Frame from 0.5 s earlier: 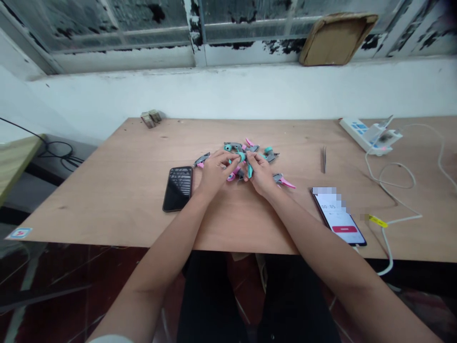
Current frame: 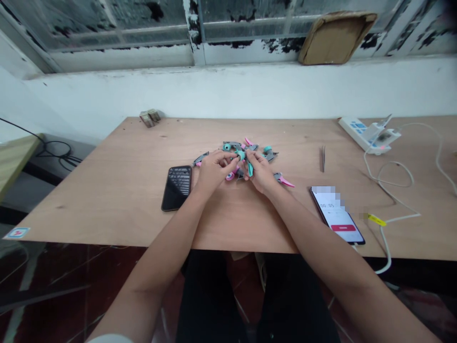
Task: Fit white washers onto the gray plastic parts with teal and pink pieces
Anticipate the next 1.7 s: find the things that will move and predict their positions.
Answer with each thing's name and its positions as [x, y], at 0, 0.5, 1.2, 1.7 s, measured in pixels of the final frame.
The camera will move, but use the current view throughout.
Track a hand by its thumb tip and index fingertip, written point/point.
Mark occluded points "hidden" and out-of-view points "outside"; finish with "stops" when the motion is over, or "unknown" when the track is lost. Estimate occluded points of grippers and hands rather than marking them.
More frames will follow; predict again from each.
right hand: [247, 149]/[246, 158] [250, 146]/[250, 158] [243, 148]/[247, 162] [253, 144]/[249, 147]

